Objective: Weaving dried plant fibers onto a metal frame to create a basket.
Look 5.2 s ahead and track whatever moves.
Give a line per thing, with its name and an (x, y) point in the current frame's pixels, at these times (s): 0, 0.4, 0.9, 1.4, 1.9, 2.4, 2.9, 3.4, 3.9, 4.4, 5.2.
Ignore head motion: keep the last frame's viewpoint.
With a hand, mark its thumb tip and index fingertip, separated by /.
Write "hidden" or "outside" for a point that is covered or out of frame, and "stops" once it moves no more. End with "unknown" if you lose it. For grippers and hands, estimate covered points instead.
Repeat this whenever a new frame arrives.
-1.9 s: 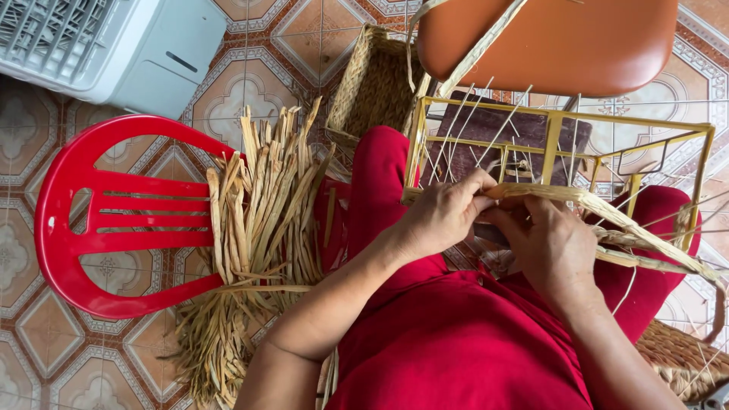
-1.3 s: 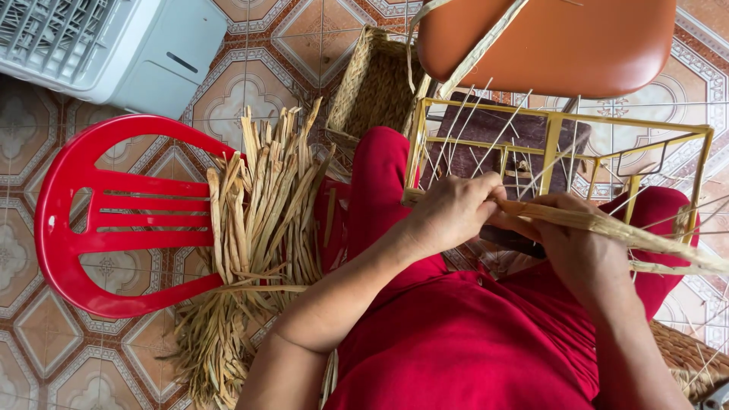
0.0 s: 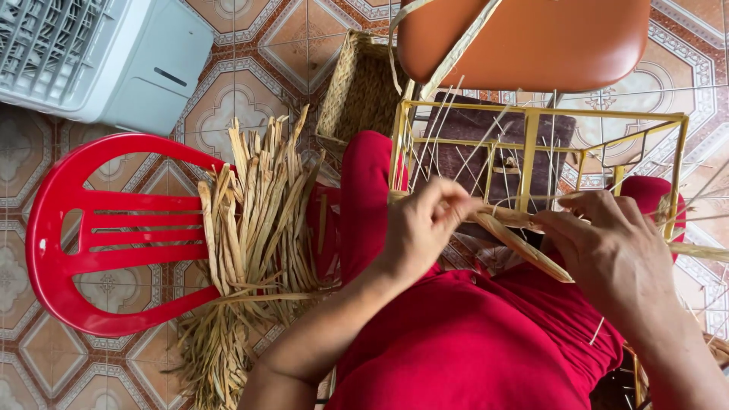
dried fiber strand: (530, 251) (520, 246) (624, 153) (516, 138) (525, 120) (529, 138) (648, 256) (684, 255) (654, 225) (680, 213) (667, 200)
dried fiber strand: (689, 249) (689, 249) (689, 249) (689, 249) (689, 249) (689, 249) (689, 249) (627, 238) (617, 233) (562, 276) (605, 303)
left hand: (474, 198)/(463, 192) (493, 189)/(495, 181) (517, 220)/(498, 221) (502, 197)/(494, 209) (507, 197)/(500, 177) (499, 217)/(510, 191) (505, 213)/(511, 193) (497, 231)/(525, 202) (541, 219)/(532, 214) (534, 219)/(534, 207) (539, 212)/(541, 203)
right hand: (543, 233)/(539, 224) (546, 277)/(540, 256) (535, 211)/(553, 189) (525, 186)/(519, 177) (564, 163)/(563, 156) (568, 187)/(563, 171) (658, 270)/(650, 285) (629, 278)/(643, 242) (660, 339)/(641, 295) (558, 357)/(530, 346) (675, 215)/(664, 213)

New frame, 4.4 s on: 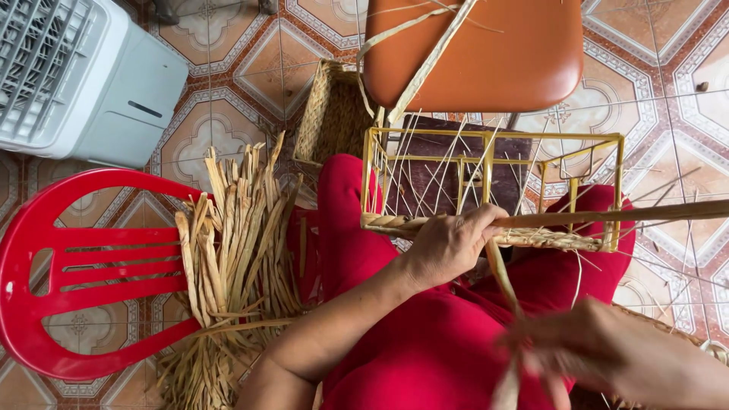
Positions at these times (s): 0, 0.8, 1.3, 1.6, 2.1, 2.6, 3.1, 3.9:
dried fiber strand: (627, 214) (615, 203) (550, 231) (571, 246) (532, 239) (556, 254) (572, 259) (557, 254)
dried fiber strand: (503, 285) (542, 308) (571, 318) (578, 316) (646, 241) (675, 168) (680, 258) (672, 189)
left hand: (499, 227)/(498, 216) (504, 219)/(506, 211) (530, 233)/(538, 222) (517, 211)/(523, 212) (520, 222)/(517, 215) (529, 214)/(526, 215) (520, 224)/(506, 200) (540, 227)/(531, 218)
right hand: (530, 359)/(505, 350) (619, 217)/(610, 216) (563, 254)/(568, 228) (553, 261)/(548, 237) (567, 231)/(558, 207) (566, 221)/(567, 190) (610, 248)/(608, 242) (576, 249)/(575, 232)

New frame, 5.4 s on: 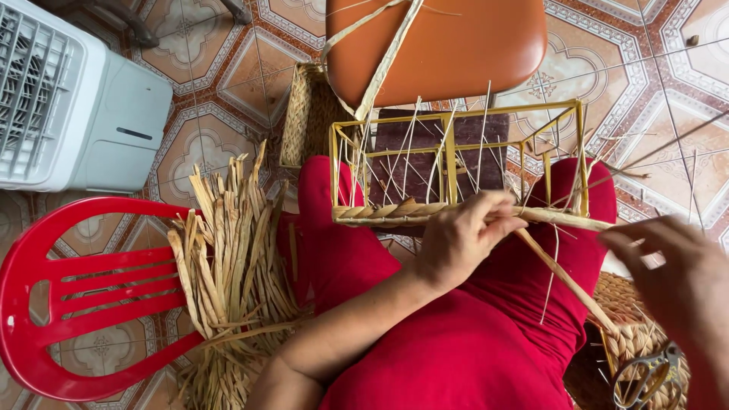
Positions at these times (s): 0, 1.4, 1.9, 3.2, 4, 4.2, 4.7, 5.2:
dried fiber strand: (564, 279) (613, 171) (593, 226) (661, 158) (587, 217) (589, 212) (608, 229) (596, 239)
dried fiber strand: (569, 220) (561, 228) (594, 242) (571, 224) (612, 254) (615, 255) (627, 193) (590, 185)
left hand: (518, 218)/(501, 210) (536, 208)/(534, 199) (564, 209)/(557, 209) (556, 213)/(554, 196) (552, 208)/(559, 188) (571, 224)/(565, 197) (582, 221)/(576, 210) (576, 200)/(561, 209)
right hand: (603, 247)/(613, 245) (593, 214)/(580, 209) (610, 236)/(616, 225) (555, 214)/(560, 203) (609, 224)/(610, 226) (610, 220)/(614, 213) (618, 205)/(623, 195) (607, 204)/(591, 198)

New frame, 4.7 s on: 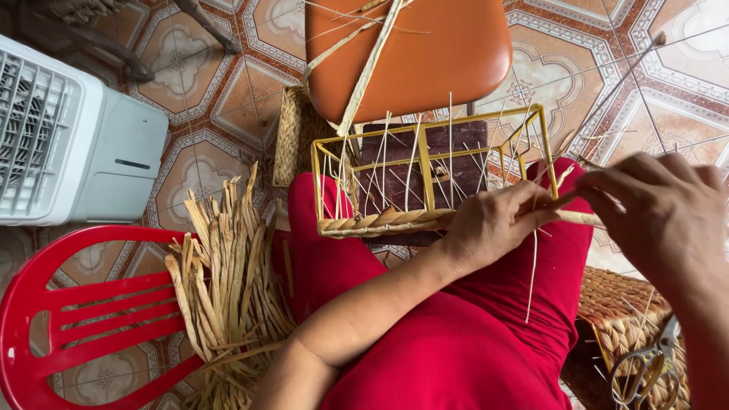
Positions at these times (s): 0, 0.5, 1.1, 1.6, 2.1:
dried fiber strand: (575, 218) (571, 229) (594, 198) (602, 202) (611, 205)
dried fiber strand: (592, 182) (558, 177) (561, 213) stops
left hand: (551, 212)/(545, 202) (546, 193)/(534, 203) (525, 184)/(513, 172) (518, 218)/(528, 201) (476, 233)/(477, 207)
right hand: (584, 194)/(588, 184) (580, 194)/(565, 190) (587, 196)/(595, 196) (595, 200)/(597, 196) (602, 207)/(608, 214)

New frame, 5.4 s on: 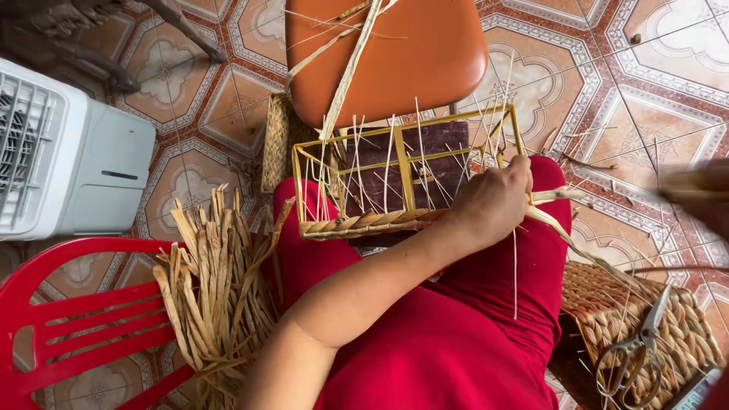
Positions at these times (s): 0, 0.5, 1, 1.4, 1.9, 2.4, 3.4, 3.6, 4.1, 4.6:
gold metal basket frame, partly woven: (410, 177) (409, 177) (411, 178) (409, 179) (409, 180) (383, 166) (442, 194) (437, 209) (414, 277) (407, 278)
dried fiber strand: (560, 195) (544, 196) hidden hidden hidden hidden hidden hidden hidden hidden
dried fiber strand: (575, 245) (570, 232) (571, 229) (547, 218) (554, 211) (555, 165) (332, 284) (413, 257) (422, 302) (431, 337)
long dried fiber strand: hidden (636, 200) (664, 243) (585, 201) (657, 186) (553, 153) (397, 310) (453, 351) outside outside
left hand: (518, 187)/(520, 181) (519, 188)/(520, 181) (513, 180)/(516, 176) (523, 191)/(524, 185) (548, 201)/(531, 187) (512, 145)/(501, 138) (284, 265)/(266, 241) (305, 279)/(305, 260) (308, 331)/(312, 322) (322, 353)/(318, 333)

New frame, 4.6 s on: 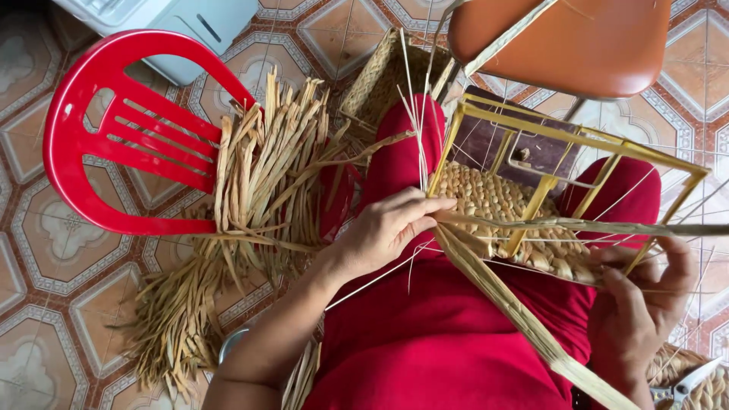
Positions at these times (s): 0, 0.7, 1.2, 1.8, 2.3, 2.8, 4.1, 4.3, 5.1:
dried fiber strand: (592, 225) (532, 207) (414, 125) (597, 236) (613, 323) (598, 329) (480, 271) (488, 285) (505, 317)
long dried fiber strand: (524, 319) (459, 326) (399, 330) (433, 334) (471, 331) (535, 319) (575, 179) (580, 201) (626, 285)
left hand: (435, 224)/(449, 201) (435, 212)/(439, 209) (434, 209)/(441, 211) (456, 228)/(458, 222) (451, 220)/(462, 219) (446, 212)/(446, 204) (457, 223)/(456, 209) (456, 225)/(454, 212) (481, 231)/(481, 224)
right hand: (610, 277)/(650, 249) (552, 290)/(546, 264) (441, 242)/(446, 234) (475, 230)/(484, 224) (481, 258)/(489, 249) (463, 264)/(473, 244) (488, 239)/(512, 220) (525, 245)/(599, 217) (494, 249)/(506, 235)

